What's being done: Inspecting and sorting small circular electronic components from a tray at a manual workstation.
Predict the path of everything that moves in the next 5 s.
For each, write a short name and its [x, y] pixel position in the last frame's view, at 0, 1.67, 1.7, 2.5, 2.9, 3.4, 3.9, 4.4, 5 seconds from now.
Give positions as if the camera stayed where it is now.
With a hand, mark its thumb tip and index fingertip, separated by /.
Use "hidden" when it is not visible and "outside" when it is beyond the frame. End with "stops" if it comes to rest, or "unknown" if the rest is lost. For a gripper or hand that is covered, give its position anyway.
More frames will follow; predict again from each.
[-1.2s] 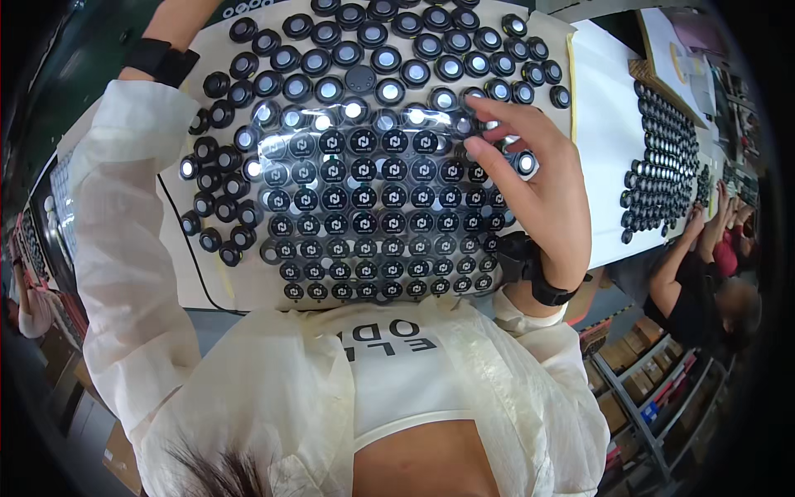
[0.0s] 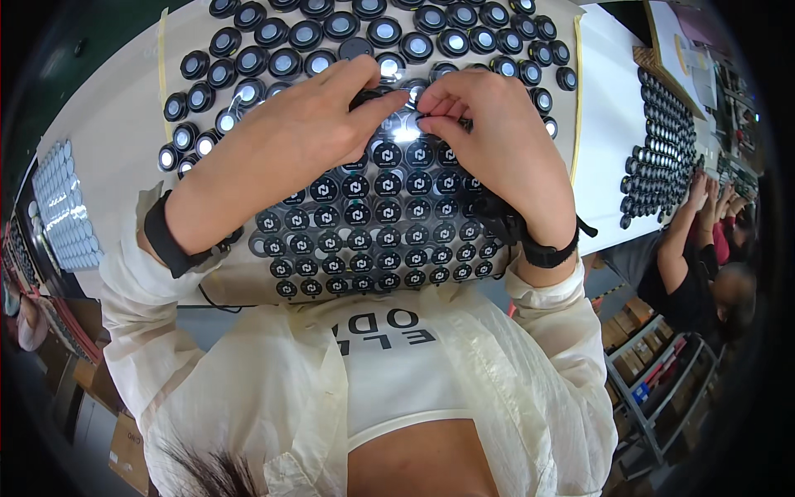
black round component: [370, 99] [411, 95] [411, 95] hidden hidden hidden hidden hidden hidden
black round component: hidden hidden hidden hidden hidden [358, 122] [354, 135] [370, 130] [386, 109]
round black logo sticker: [422, 121] [419, 96] [420, 97] hidden hidden hidden hidden hidden hidden
round black logo sticker: [395, 122] [395, 122] [395, 122] [395, 122] [395, 122] [390, 122] [385, 122] [413, 142] [394, 111]
left hand: [357, 131]/[404, 99] [388, 128]/[399, 56] [389, 128]/[400, 56] outside outside [331, 134]/[363, 101] [329, 150]/[353, 124] [339, 175]/[362, 110] [363, 143]/[375, 71]
right hand: [430, 124]/[430, 103] [435, 104]/[439, 79] [435, 103]/[440, 79] [421, 104]/[425, 48] [480, 116]/[476, 88] [404, 122]/[411, 107] [400, 121]/[406, 112] [424, 152]/[440, 125] [410, 117]/[419, 97]

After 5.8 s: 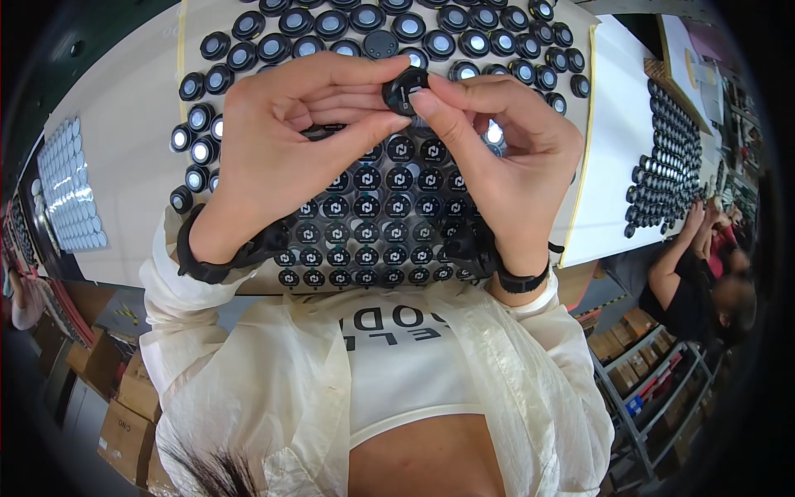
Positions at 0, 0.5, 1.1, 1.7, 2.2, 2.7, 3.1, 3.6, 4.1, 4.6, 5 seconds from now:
black round component: hidden hidden hidden [334, 133] [358, 128] [368, 105] [371, 105] [369, 98] hidden hidden hidden
round black logo sticker: [369, 116] [369, 116] [364, 115] [365, 115] [405, 160] [380, 110] [379, 106] [373, 97] hidden hidden hidden
left hand: [388, 121]/[398, 64] outside outside [316, 154]/[343, 117] [338, 170]/[357, 89] [350, 143]/[358, 67] [354, 142]/[363, 69] [358, 132]/[361, 67] outside [263, 23]/outside [265, 93]/[288, 52]
right hand: [424, 104]/[433, 92] [415, 106]/[414, 62] [376, 127]/[373, 99] [380, 114]/[383, 104] [417, 170]/[431, 147] [399, 119]/[400, 87] [392, 112]/[396, 92] [385, 107]/[391, 92] [407, 97]/[380, 55] [410, 131]/[409, 108] [344, 118]/[343, 99]

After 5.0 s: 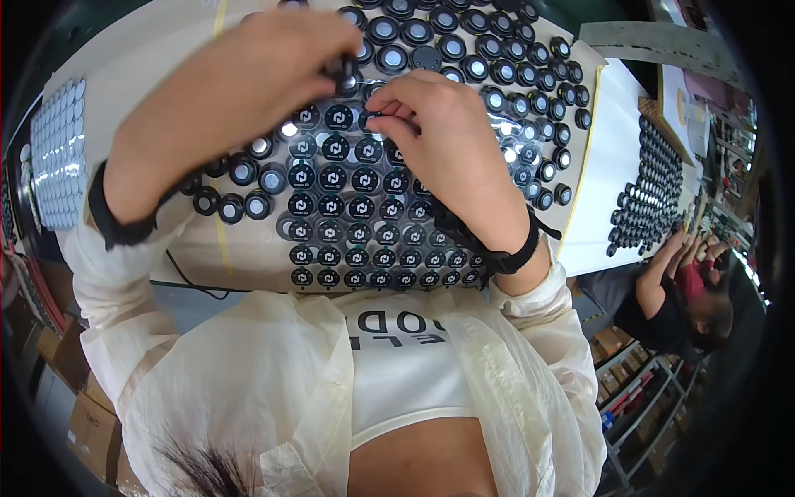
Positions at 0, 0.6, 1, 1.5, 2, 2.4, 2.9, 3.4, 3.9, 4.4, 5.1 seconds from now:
clear sheet of round stickers: [407, 190] [403, 189] [410, 190] [410, 190] [410, 190] [410, 190] [410, 190] [410, 190] [424, 183] [456, 172] [451, 172]
black round component: [344, 77] [338, 125] [378, 102] [416, 109] [417, 107] [417, 104] [410, 105] hidden hidden hidden hidden
round black logo sticker: [370, 121] [360, 151] [439, 146] [435, 112] [427, 108] [425, 106] [417, 105] hidden hidden hidden hidden
round black logo sticker: [338, 118] [338, 118] [338, 118] [338, 118] [338, 118] [338, 118] [338, 118] [338, 118] [338, 118] [338, 118] [400, 100]
left hand: [306, 84]/[339, 49] [310, 137]/[338, 106] [355, 138]/[377, 72] [386, 127]/[404, 67] [388, 126]/[408, 68] [391, 127]/[406, 73] [383, 121]/[405, 68] outside outside [358, 112]/[389, 84] [348, 123]/[375, 89]
right hand: [378, 122]/[380, 103] [378, 147]/[381, 129] [451, 161]/[460, 141] [447, 120]/[441, 84] [440, 117]/[439, 79] [438, 115]/[439, 80] [426, 120]/[428, 92] [430, 137]/[447, 51] [447, 197]/[442, 105] [455, 132]/[453, 84] [407, 93]/[410, 84]

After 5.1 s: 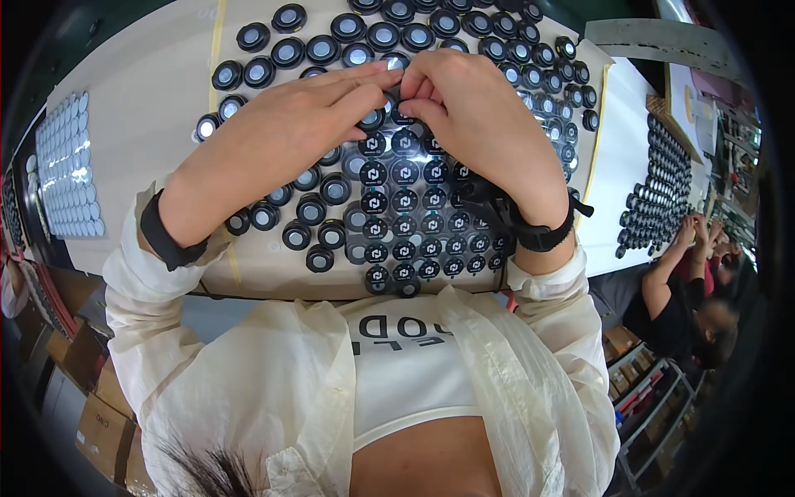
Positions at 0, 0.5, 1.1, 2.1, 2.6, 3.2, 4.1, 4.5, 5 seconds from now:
black round component: [370, 118] [374, 113] [414, 116] [414, 108] hidden hidden hidden hidden hidden
black round component: hidden hidden hidden hidden hidden hidden [287, 17] [392, 94] [408, 102]
round black logo sticker: [402, 112] [429, 137] [454, 125] [431, 111] hidden hidden hidden hidden hidden
round black logo sticker: [327, 125] [327, 125] [327, 125] [327, 125] [327, 125] [364, 111] [402, 133] [445, 110] [432, 108]
left hand: [352, 132]/[379, 98] [358, 137]/[393, 97] [386, 152]/[404, 85] [390, 128]/[408, 70] outside [334, 150]/[369, 75] [266, 33]/[287, 1] [364, 132]/[394, 59] [378, 132]/[402, 62]
right hand: [411, 101]/[415, 91] [449, 147]/[454, 120] [449, 135]/[448, 98] [431, 126]/[443, 94] [430, 138]/[436, 82] [379, 108]/[383, 93] [402, 144]/[414, 135] [449, 126]/[457, 91] [434, 124]/[443, 91]

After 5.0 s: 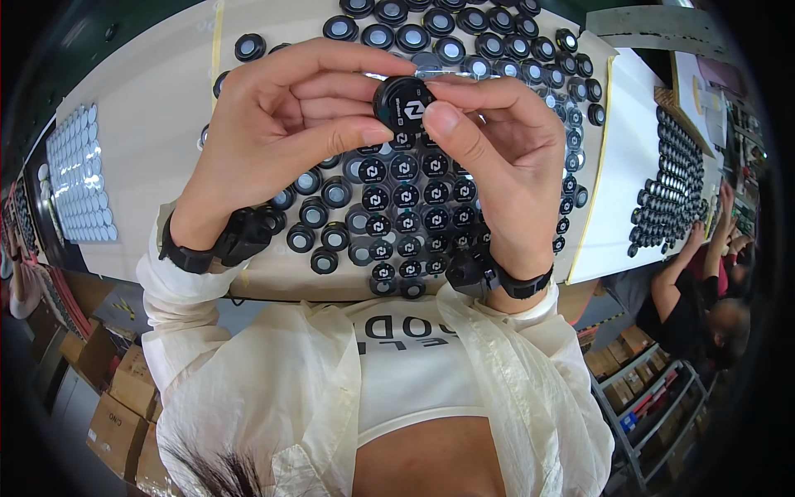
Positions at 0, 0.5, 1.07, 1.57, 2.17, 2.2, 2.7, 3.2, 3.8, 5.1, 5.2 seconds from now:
black round component: hidden hidden hidden hidden [256, 50] [253, 50] [340, 131] [339, 128] [366, 108] [388, 86] [387, 47]
round black logo sticker: [367, 144] [367, 144] [367, 144] [367, 144] [367, 144] [367, 144] [370, 139] [355, 175] [403, 122] [395, 86] [390, 45]
left hand: [373, 135]/[393, 64] [377, 126]/[397, 67] outside [301, 19]/outside [228, 53]/[265, 21] [232, 65]/[268, 32] [319, 145]/[350, 112] [323, 140]/[356, 100] [347, 148]/[357, 72] [372, 113]/[381, 54] [379, 80]/[390, 14]
right hand: [426, 124]/[433, 90] [420, 112]/[429, 87] [395, 117]/[411, 40] [406, 119]/[405, 59] [411, 123]/[401, 86] [411, 125]/[400, 94] [383, 140]/[383, 126] [381, 172]/[382, 169] [424, 130]/[428, 90] [410, 110]/[413, 72] [393, 111]/[403, 51]

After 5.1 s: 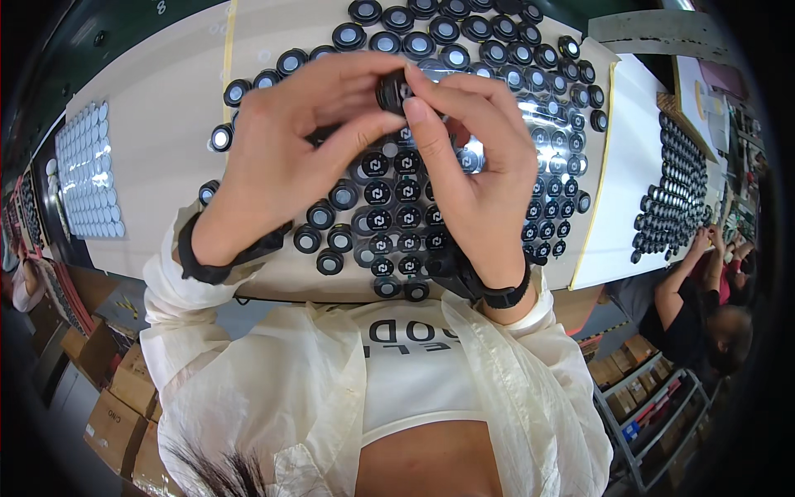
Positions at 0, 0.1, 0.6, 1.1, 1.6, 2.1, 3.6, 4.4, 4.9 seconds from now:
black round component: [395, 92] [394, 54] hidden hidden hidden hidden hidden hidden hidden
black round component: hidden hidden hidden [372, 57] [377, 124] [387, 126] [406, 119] stops
round black logo sticker: [401, 92] [397, 53] hidden hidden hidden hidden hidden hidden hidden
round black logo sticker: hidden hidden [408, 133] [409, 133] [407, 134] [426, 155] [413, 120] stops
left hand: [380, 118]/[388, 61] [386, 86]/[397, 23] outside [343, 76]/[376, 40] [360, 134]/[386, 107] [353, 168]/[380, 102] unknown
right hand: [416, 115]/[418, 79] [400, 116]/[409, 58] [440, 127]/[440, 85] [416, 139]/[418, 118] [420, 128]/[422, 114] [440, 165]/[452, 142] [426, 128]/[428, 102] [423, 128]/[426, 103] [416, 126]/[420, 110]

